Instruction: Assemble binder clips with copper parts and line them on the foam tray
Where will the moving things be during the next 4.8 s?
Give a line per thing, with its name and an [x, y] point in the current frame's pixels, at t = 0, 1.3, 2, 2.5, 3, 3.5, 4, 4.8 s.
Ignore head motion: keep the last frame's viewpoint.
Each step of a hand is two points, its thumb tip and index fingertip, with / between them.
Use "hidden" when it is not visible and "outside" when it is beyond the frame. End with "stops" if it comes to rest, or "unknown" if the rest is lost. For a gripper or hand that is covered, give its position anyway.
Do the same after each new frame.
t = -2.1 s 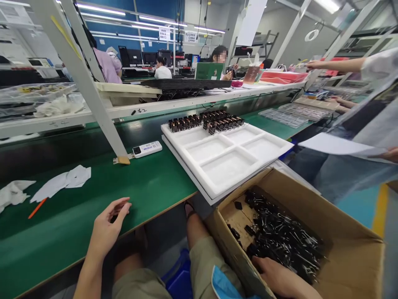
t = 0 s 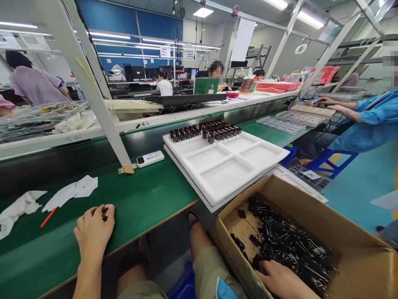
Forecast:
copper-colored square part: [106, 212] [129, 208] [135, 213] [124, 202] [131, 203] [127, 209] [132, 210] [131, 209]
black binder clip: hidden [148, 199] [145, 209] [126, 212] [131, 213] [128, 224] [128, 221] [125, 217]
black binder clip: hidden hidden hidden hidden hidden hidden [279, 220] [147, 190]
left hand: [111, 205]/[105, 206] [130, 207]/[130, 200] [138, 210]/[137, 204] [131, 204]/[125, 197] [136, 203]/[130, 197] [133, 206]/[131, 202] [136, 210]/[136, 203] [134, 208]/[132, 200]
right hand: [257, 268]/[263, 278] [152, 195]/[151, 199] [147, 203]/[145, 206] [240, 234]/[245, 244] [252, 210]/[259, 213] [251, 212]/[259, 220] [280, 217]/[280, 222] [151, 183]/[154, 192]

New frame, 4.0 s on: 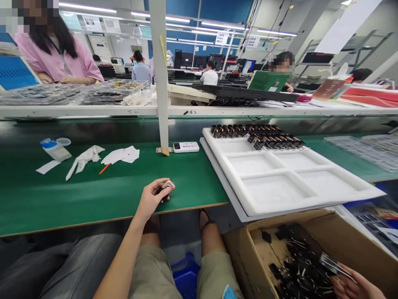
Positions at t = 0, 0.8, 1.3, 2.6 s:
copper-colored square part: [169, 185] [166, 184] [169, 187] [257, 140]
black binder clip: [162, 194] [160, 189] [161, 190] [250, 135]
black binder clip: [330, 264] [183, 172] [179, 185] [264, 145]
right hand: [333, 262]/[331, 267] [190, 168]/[187, 177] [185, 180]/[181, 186] [262, 146]/[268, 147]

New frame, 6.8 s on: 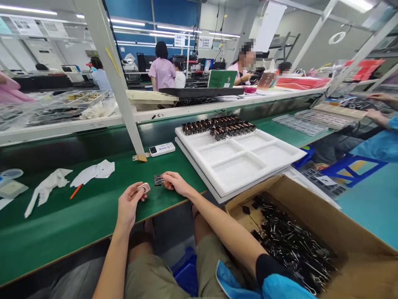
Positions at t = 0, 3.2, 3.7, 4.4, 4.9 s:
black binder clip: [158, 180] [139, 202] stops
black binder clip: hidden hidden [265, 211] [172, 207] [162, 191]
left hand: [144, 189]/[142, 183] [143, 190]/[140, 184] [147, 191]/[143, 185] [150, 192]/[147, 187] [150, 193]/[150, 188]
right hand: [161, 176]/[163, 181] [244, 232]/[245, 234] [260, 216]/[260, 220] [176, 208]/[177, 207] [166, 186]/[164, 192]

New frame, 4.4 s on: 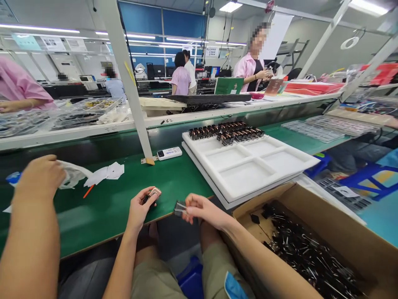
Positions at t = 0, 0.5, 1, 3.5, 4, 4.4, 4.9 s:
copper-colored square part: [155, 193] [158, 195] [161, 202] [169, 175] stops
black binder clip: [148, 199] [150, 200] [152, 204] [164, 173] [164, 168] stops
black binder clip: [180, 208] [171, 193] [169, 198] [174, 177] stops
left hand: [159, 194]/[155, 188] [158, 195]/[158, 190] [163, 201]/[164, 195] unknown
right hand: [184, 210]/[184, 209] [174, 188]/[171, 194] [172, 194]/[168, 197] [177, 179]/[177, 175] [176, 175]/[177, 170] [178, 176]/[178, 172] [174, 176]/[175, 177]

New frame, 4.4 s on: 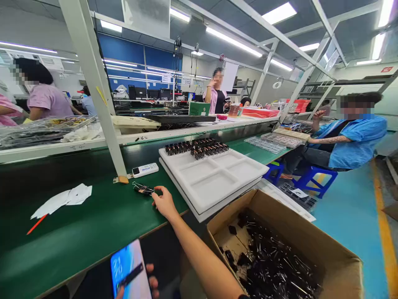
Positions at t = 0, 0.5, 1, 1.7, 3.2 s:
smartphone: hidden [121, 210] [122, 219] [123, 219] [130, 280]
right hand: [153, 194]/[153, 189] [147, 194]/[149, 195] [124, 225]/[124, 208] [130, 237]/[126, 208] [170, 280]/[170, 257]

